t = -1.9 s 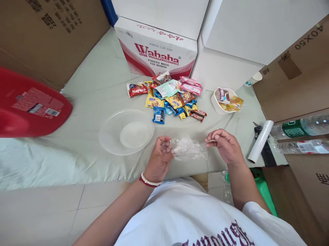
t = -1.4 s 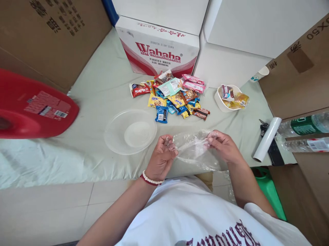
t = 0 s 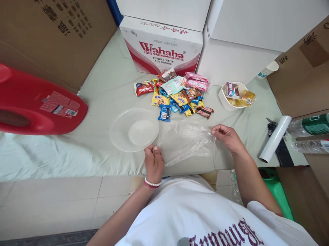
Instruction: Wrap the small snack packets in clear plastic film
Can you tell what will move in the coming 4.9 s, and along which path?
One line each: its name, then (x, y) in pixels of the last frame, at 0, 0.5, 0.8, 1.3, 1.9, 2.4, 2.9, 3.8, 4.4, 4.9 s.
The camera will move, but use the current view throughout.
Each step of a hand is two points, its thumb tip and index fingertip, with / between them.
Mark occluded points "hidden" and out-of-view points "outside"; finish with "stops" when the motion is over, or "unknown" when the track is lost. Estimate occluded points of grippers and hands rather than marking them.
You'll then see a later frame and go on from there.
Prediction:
clear plastic film sheet: (185, 143) (183, 144) (188, 146) (197, 148) (194, 144) (195, 146) (195, 146) (184, 143) (188, 145) (179, 138)
brown and yellow snack packets: (205, 111) (205, 111) (205, 111) (205, 111) (198, 99) (203, 107) (199, 118) (189, 146) (192, 145) (192, 145)
right hand: (211, 132)/(212, 134) (197, 158)/(193, 147) (218, 159)/(209, 160) (206, 116)/(209, 110) (199, 107)/(196, 98) (201, 115)/(203, 107) unknown

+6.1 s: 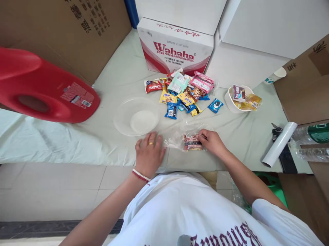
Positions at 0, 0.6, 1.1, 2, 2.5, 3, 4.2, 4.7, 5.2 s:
clear plastic film sheet: (184, 139) (199, 141) (199, 141) (189, 146) (189, 144) (195, 141) (198, 137) (231, 107) (247, 92)
brown and yellow snack packets: (193, 142) (193, 144) (195, 144) (186, 145) (186, 144) (192, 142) (198, 137) (231, 106) (247, 92)
left hand: (163, 148)/(164, 138) (187, 151)/(194, 146) (187, 152)/(194, 146) (170, 143)/(176, 142) (175, 148)/(174, 142) (186, 143)/(190, 143) (193, 148)/(187, 134) (172, 147)/(168, 139) (160, 151)/(164, 148)
right hand: (197, 136)/(198, 140) (203, 138)/(204, 142) (191, 128)/(194, 127) (192, 152)/(182, 152) (192, 152)/(182, 152) (189, 160)/(181, 154) (190, 147)/(196, 135) unknown

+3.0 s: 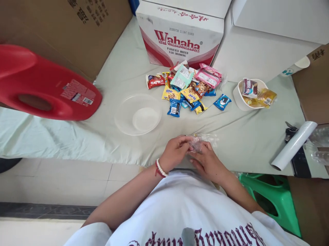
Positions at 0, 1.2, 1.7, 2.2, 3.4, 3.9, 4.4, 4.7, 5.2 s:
clear plastic film sheet: (198, 143) (199, 140) (236, 107) (260, 87) (263, 85) stops
brown and yellow snack packets: (195, 145) (199, 139) (236, 107) (260, 87) (263, 85) stops
clear plastic film sheet: hidden hidden hidden hidden (224, 110) (201, 146) (189, 143) (195, 139) (202, 148)
left hand: (189, 144)/(194, 144) (196, 150)/(191, 134) (174, 146)/(171, 138) (163, 150)/(167, 147) (174, 151)/(176, 150) (191, 140)/(187, 142) (185, 140)/(185, 145) (180, 136)/(181, 140) (190, 140)/(188, 141)
right hand: (192, 161)/(184, 154) (194, 148)/(200, 135) unknown

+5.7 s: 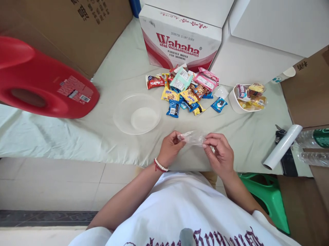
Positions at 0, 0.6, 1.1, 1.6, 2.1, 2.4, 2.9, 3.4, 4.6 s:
clear plastic film sheet: (194, 139) (197, 139) (191, 139) (194, 140) (201, 148) (199, 151) (192, 136) (197, 146) (202, 144)
left hand: (189, 142)/(184, 141) (193, 144)/(187, 147) (180, 143)/(173, 147) (171, 142)/(165, 142) (193, 140)/(189, 141) (192, 131)/(188, 137) (171, 129)/(172, 132) (169, 136)/(165, 133) (180, 147)/(179, 133)
right hand: (206, 146)/(204, 144) (197, 142)/(197, 146) (208, 138)/(201, 141) (217, 149)/(216, 148) (216, 159)/(211, 161) (223, 167)/(217, 167) (214, 139)/(211, 140) (225, 145)/(224, 148) (223, 115)/(218, 106)

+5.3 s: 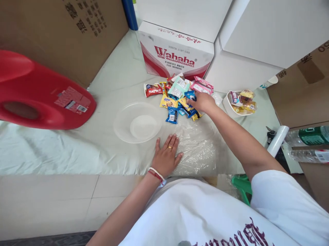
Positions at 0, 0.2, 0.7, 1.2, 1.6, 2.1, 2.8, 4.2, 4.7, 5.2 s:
clear plastic film sheet: (196, 148) (197, 149) (198, 151) (197, 150) (197, 148) (199, 146) (196, 137) (205, 139) (192, 141) (191, 142)
blue and yellow snack packets: (191, 96) (186, 100) (200, 104) (199, 143) (199, 142) (199, 142) (199, 142) (200, 140) (194, 142) (193, 142)
left hand: (182, 153)/(180, 138) (182, 153)/(180, 139) (182, 153)/(180, 138) (179, 152)/(178, 138) (169, 171)/(180, 158) (173, 156)/(177, 155) (175, 133)/(174, 135) (196, 135)/(196, 135) (188, 139)/(180, 119) (175, 136)/(176, 139)
right hand: (188, 101)/(195, 99) (184, 111)/(191, 102) (197, 115)/(200, 107) (199, 152)/(194, 135) (212, 177)/(207, 162) (225, 152)/(220, 153) (211, 129)/(210, 126) (198, 125)/(200, 126) (199, 146)/(190, 144) (197, 149)/(189, 147)

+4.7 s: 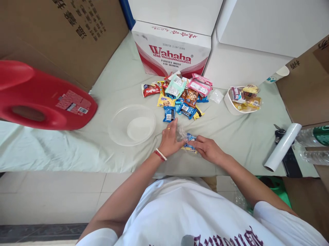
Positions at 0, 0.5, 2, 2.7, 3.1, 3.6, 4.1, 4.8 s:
clear plastic film sheet: (189, 141) (188, 142) (188, 141) (203, 141) (258, 93) (242, 102) (241, 107) (245, 105)
blue and yellow snack packets: (190, 142) (190, 142) (188, 141) (203, 141) (258, 93) (242, 102) (241, 107) (245, 105)
left hand: (185, 139)/(177, 118) (171, 136)/(172, 139) (180, 147)/(183, 139) (199, 151)/(199, 142) (161, 152)/(162, 149) (161, 156)/(165, 153) stops
right hand: (196, 147)/(186, 144) (195, 149)/(186, 147) (190, 135)/(188, 136) (211, 140)/(212, 132) (263, 89)/(260, 88) (248, 98)/(242, 95) (244, 101)/(238, 99) (211, 98)/(211, 97)

